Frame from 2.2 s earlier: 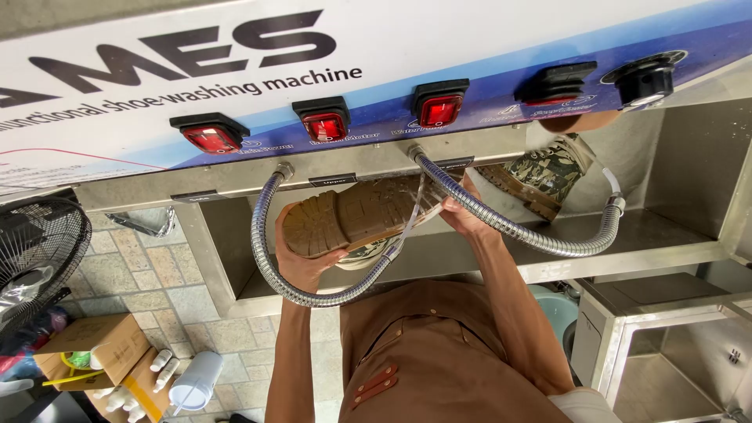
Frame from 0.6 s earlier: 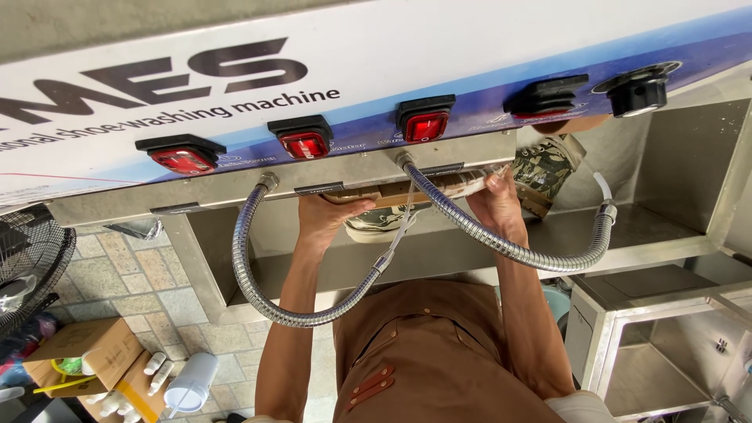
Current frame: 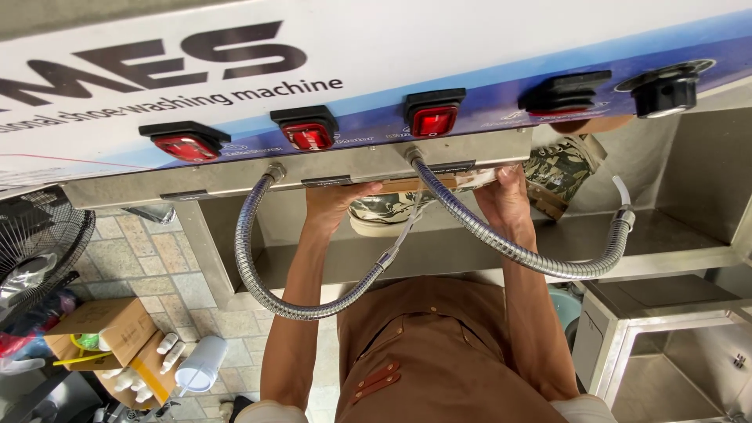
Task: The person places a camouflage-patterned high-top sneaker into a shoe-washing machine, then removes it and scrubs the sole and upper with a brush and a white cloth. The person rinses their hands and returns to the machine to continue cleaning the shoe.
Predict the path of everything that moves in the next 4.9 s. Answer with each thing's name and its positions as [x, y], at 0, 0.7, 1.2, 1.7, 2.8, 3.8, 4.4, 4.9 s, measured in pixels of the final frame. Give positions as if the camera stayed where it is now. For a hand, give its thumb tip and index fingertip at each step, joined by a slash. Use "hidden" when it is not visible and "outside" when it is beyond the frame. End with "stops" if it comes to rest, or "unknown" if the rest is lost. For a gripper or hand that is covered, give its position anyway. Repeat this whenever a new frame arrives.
camouflage high-top sneaker with brown sole: [397, 200] [357, 209] [365, 205] [364, 207] [355, 208] [359, 204] stops
left hand: [376, 187]/[360, 160] [322, 200]/[292, 173] [330, 195]/[313, 176] [328, 192]/[303, 169] [314, 198]/[287, 175] [317, 186]/[295, 167] [314, 175]/[305, 161] [320, 174]/[307, 158]
right hand: [502, 171]/[482, 142] [442, 173]/[444, 157] [448, 164]/[446, 147] [448, 165]/[446, 146] [436, 163]/[428, 147] [444, 172]/[434, 155] [441, 168]/[444, 157] [431, 174]/[441, 158]

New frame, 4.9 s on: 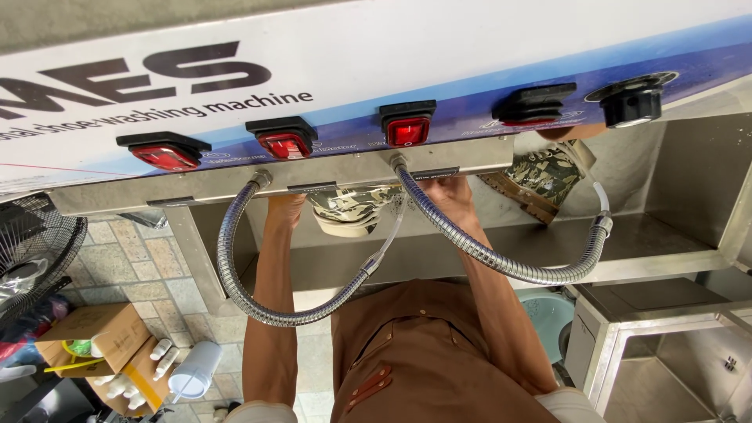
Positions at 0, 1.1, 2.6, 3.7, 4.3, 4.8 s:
camouflage high-top sneaker with brown sole: [355, 204] [356, 208] [347, 212] [376, 385] outside outside
left hand: [313, 179]/[300, 163] [319, 193]/[306, 179] [304, 206]/[275, 179] [317, 402]/[252, 347] outside outside
right hand: [422, 178]/[432, 163] [412, 192]/[422, 167] [398, 197]/[413, 184] outside/[489, 366] outside outside/[546, 332]

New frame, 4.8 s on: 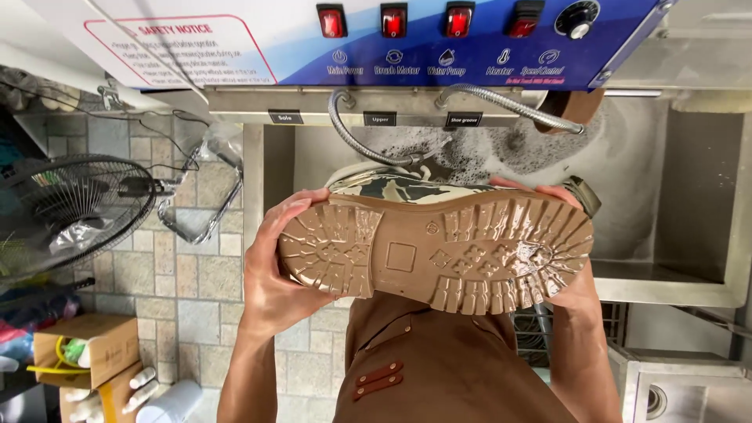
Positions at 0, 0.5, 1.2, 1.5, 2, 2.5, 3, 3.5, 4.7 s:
camouflage high-top sneaker with brown sole: [432, 244] [441, 247] [453, 194] [448, 182] [447, 176] [449, 179] [448, 174] [448, 175] [454, 163]
left hand: [361, 287]/[310, 202] [376, 306]/[322, 213] [426, 197]/[402, 173] [428, 162]/[404, 156] [423, 161]/[415, 154] [421, 166]/[413, 159] [422, 160]/[412, 150] [426, 157]/[412, 153] [414, 155]/[391, 142]
right hand: [549, 228]/[540, 179] [537, 258]/[541, 185] [509, 201]/[499, 192] [512, 174]/[505, 189] [513, 149]/[498, 154] [516, 149]/[509, 162] [512, 141]/[498, 148] [517, 140]/[498, 144] [513, 132]/[493, 132]

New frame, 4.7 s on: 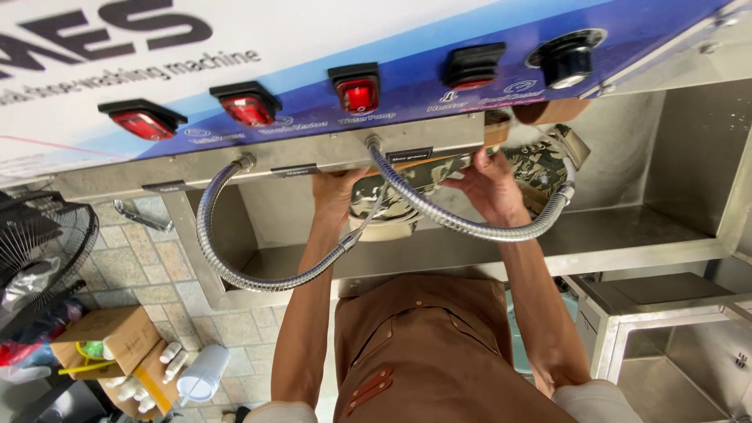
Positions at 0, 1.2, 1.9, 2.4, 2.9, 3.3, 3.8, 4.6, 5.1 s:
camouflage high-top sneaker with brown sole: [414, 179] [442, 255] [439, 305] [420, 309] [421, 294] [423, 293] [431, 298] [395, 187] [377, 190]
left hand: [366, 167]/[336, 146] [380, 304]/[339, 237] [372, 340]/[321, 282] [357, 336]/[305, 272] [358, 319]/[302, 259] [361, 323]/[306, 263] [371, 344]/[320, 275] [360, 193]/[337, 165] [341, 170]/[324, 154]
right hand: [481, 151]/[458, 134] [551, 288]/[515, 213] [545, 371]/[537, 234] [515, 388]/[518, 245] [517, 371]/[515, 231] [521, 361]/[513, 226] [530, 355]/[519, 225] [479, 175]/[471, 152] [461, 144]/[448, 131]

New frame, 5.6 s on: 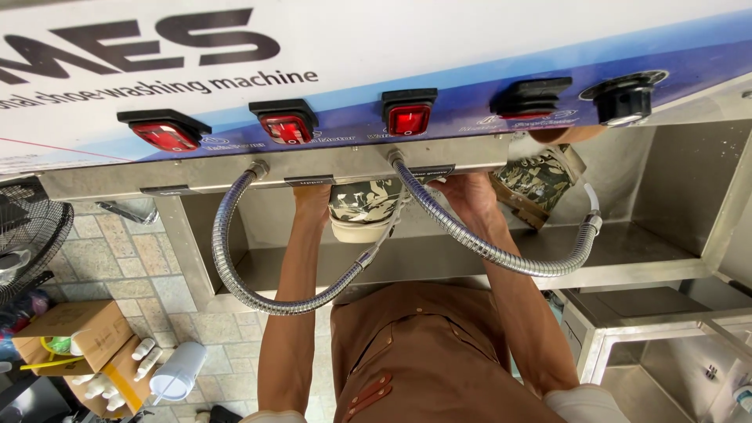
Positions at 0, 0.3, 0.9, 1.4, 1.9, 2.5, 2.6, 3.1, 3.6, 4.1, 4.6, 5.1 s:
camouflage high-top sneaker with brown sole: [376, 197] [377, 200] [375, 201] [382, 201] [384, 205] [381, 203] [380, 202] [409, 224] [399, 201] [393, 199] [387, 203] [396, 215]
left hand: [334, 165]/[323, 154] [336, 167]/[324, 154] [335, 168]/[321, 157] [345, 177]/[328, 158] [346, 184]/[330, 174] [341, 182]/[326, 168] [343, 175]/[325, 157] [371, 266]/[329, 196] [365, 223]/[339, 181] [362, 197]/[352, 173] [355, 209]/[338, 182] [356, 256]/[319, 188]
right hand: [460, 152]/[441, 150] [471, 148]/[438, 149] [473, 156]/[445, 150] [479, 162]/[458, 152] [477, 177]/[456, 159] [472, 172]/[457, 152] [469, 167]/[456, 150] [489, 249]/[487, 200] [483, 200]/[480, 178] [488, 178]/[474, 151] [476, 188]/[473, 190] [474, 246]/[465, 199]

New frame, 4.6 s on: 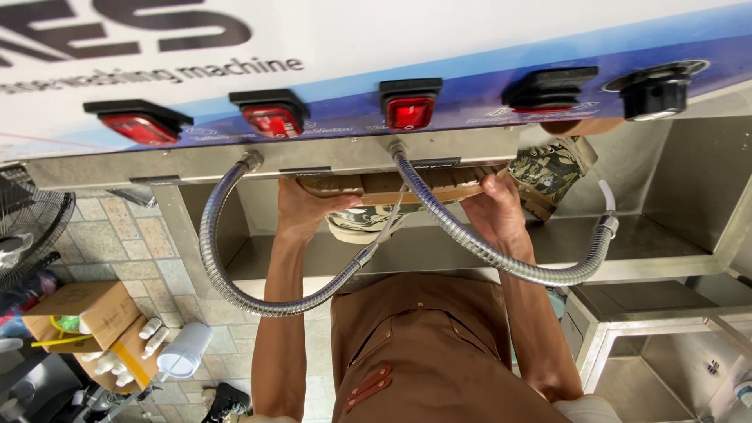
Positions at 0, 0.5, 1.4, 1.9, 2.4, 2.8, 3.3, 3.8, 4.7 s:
camouflage high-top sneaker with brown sole: [390, 195] [399, 207] [387, 196] [364, 200] [361, 199] [366, 195] [410, 220] [432, 340] [430, 409]
left hand: [357, 200]/[340, 172] [357, 249]/[319, 179] [352, 216]/[325, 178] [325, 171]/[307, 149] [306, 165]/[296, 155] [317, 163]/[303, 147] [363, 257]/[327, 194] [365, 354]/[327, 312] [346, 402]/[297, 394]
right hand: [484, 181]/[480, 182] [479, 241]/[472, 192] [479, 182]/[474, 156] [463, 154]/[441, 146] [447, 150]/[434, 143] [468, 153]/[443, 140] [488, 236]/[478, 188] [529, 388]/[541, 285] outside/[568, 360]

